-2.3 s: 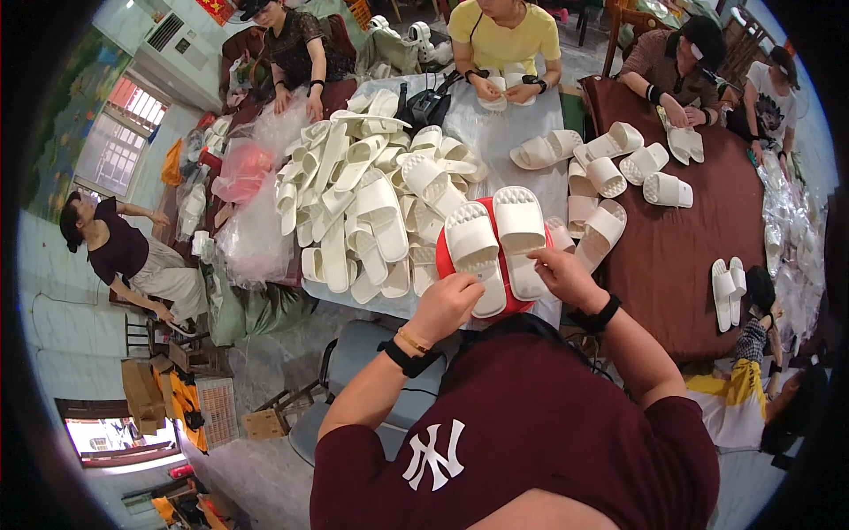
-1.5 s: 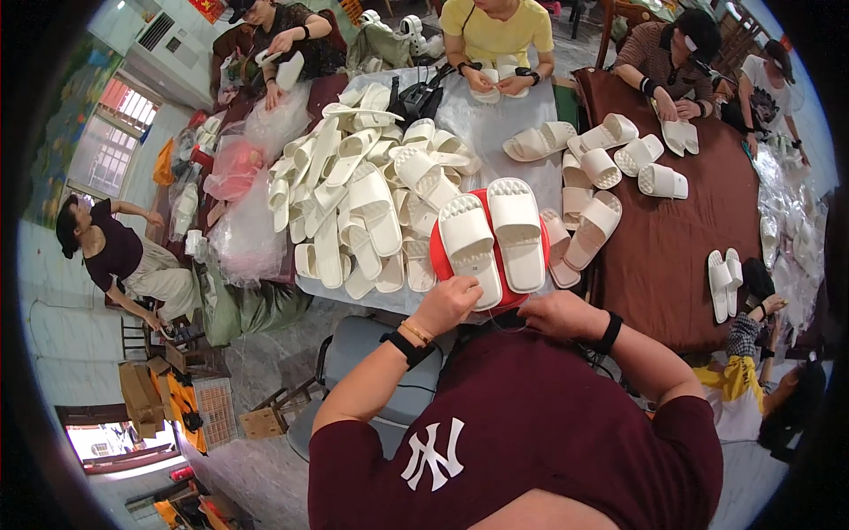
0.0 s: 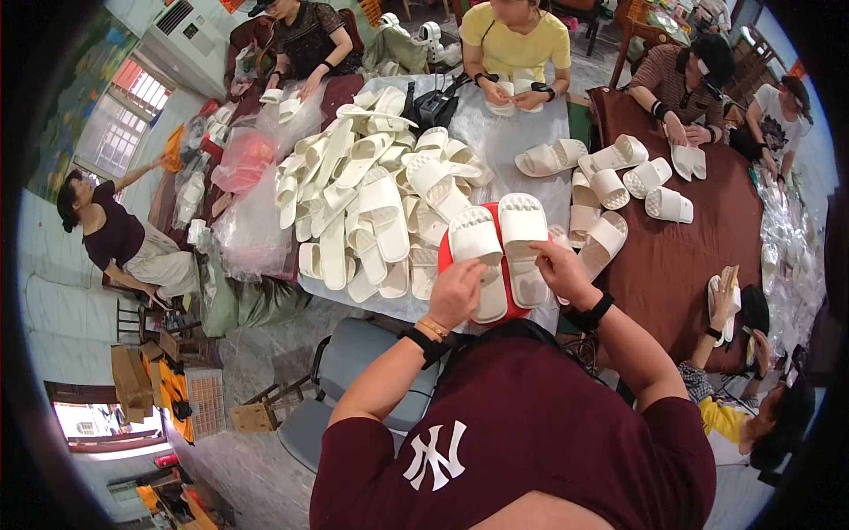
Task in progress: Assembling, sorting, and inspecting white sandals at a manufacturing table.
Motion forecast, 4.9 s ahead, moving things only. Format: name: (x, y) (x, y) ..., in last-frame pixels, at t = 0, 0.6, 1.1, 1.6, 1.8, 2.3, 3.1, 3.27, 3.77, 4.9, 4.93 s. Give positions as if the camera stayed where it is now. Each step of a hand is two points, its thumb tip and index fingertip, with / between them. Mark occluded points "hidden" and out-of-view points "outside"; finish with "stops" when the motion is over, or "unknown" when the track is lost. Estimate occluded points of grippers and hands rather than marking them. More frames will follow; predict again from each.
pair of white sandals: (501, 256) (505, 254) (505, 254) (504, 259) (504, 261) (504, 261) (504, 257) (504, 258) (504, 257) (483, 248) (482, 248)
left hand: (477, 277)/(481, 265) (449, 221)/(448, 226) (477, 210)/(477, 209) (482, 219)/(485, 216) (481, 219)/(486, 216) (480, 219)/(484, 216) (481, 218)/(483, 216) (485, 219)/(486, 217) (493, 224)/(490, 223) (462, 215)/(467, 215) (461, 215)/(466, 215)
right hand: (541, 260)/(533, 246) (546, 197)/(543, 189) (525, 194)/(524, 182) (503, 217)/(503, 215) (504, 218)/(504, 216) (501, 220)/(502, 217) (501, 220)/(501, 217) (503, 219)/(504, 217) (503, 220)/(503, 220) (492, 258)/(499, 253) (488, 261)/(497, 255)

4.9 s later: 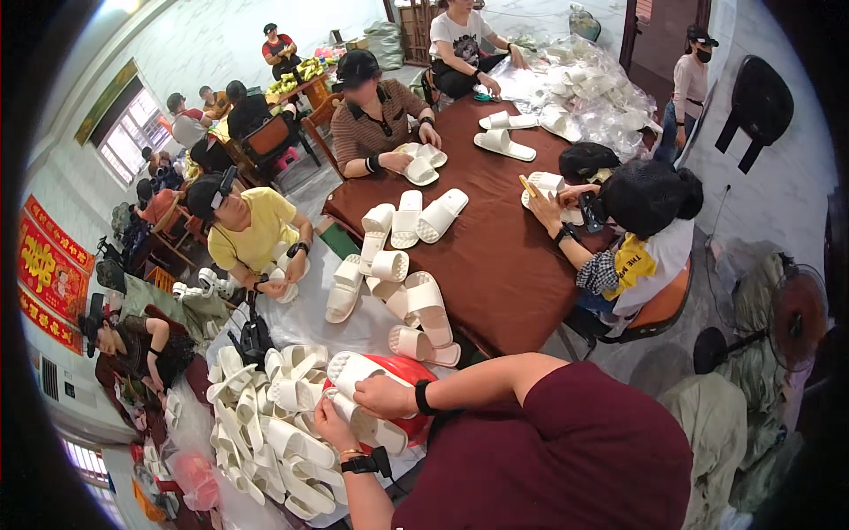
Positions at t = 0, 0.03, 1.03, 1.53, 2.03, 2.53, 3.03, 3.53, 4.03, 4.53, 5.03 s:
pair of white sandals: (367, 397) (367, 398) (401, 338) (313, 335) stops
white slide sandal: (427, 307) (427, 307) (427, 307) (427, 307) (432, 316) (428, 322) (342, 343) (359, 380) (385, 384) stops
white slide sandal: (424, 347) (424, 347) (424, 347) (424, 347) (424, 347) (415, 339) (382, 366) (348, 393) (355, 398) (367, 419) (365, 420)
left hand: (324, 401)/(328, 396) (324, 402)/(328, 397) (373, 416)/(360, 413) (369, 416)/(356, 412) (366, 424)/(355, 420) (365, 423)/(352, 419) (367, 415)/(330, 412) (362, 418)/(336, 420) (356, 405)/(327, 397) (355, 423)/(337, 416) (380, 448)/(373, 449)
right hand: (365, 407)/(365, 399) (367, 409)/(368, 401) (387, 333)/(388, 329) (367, 320)/(371, 318) (429, 308)/(427, 298) (427, 311)/(429, 304) (360, 306)/(365, 301) (362, 348)/(369, 341) (378, 353)/(382, 346) (363, 354)/(362, 351) (407, 347)/(400, 342)

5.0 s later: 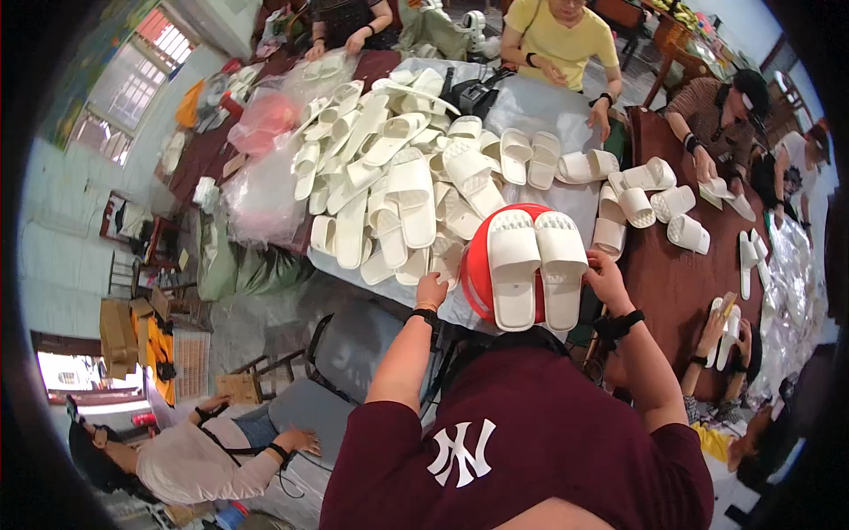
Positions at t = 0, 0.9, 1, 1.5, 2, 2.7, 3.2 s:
left hand: (445, 282)/(437, 274) (442, 270)/(439, 268) (443, 269)/(439, 267) (450, 228)/(449, 232) (455, 200)/(455, 201) (498, 277)/(499, 270) (534, 309)/(538, 300)
right hand: (583, 267)/(582, 256) (574, 270)/(572, 257) (573, 269)/(571, 257) (574, 271)/(572, 257) (587, 262)/(592, 244) (569, 281)/(570, 278) (553, 308)/(556, 308)

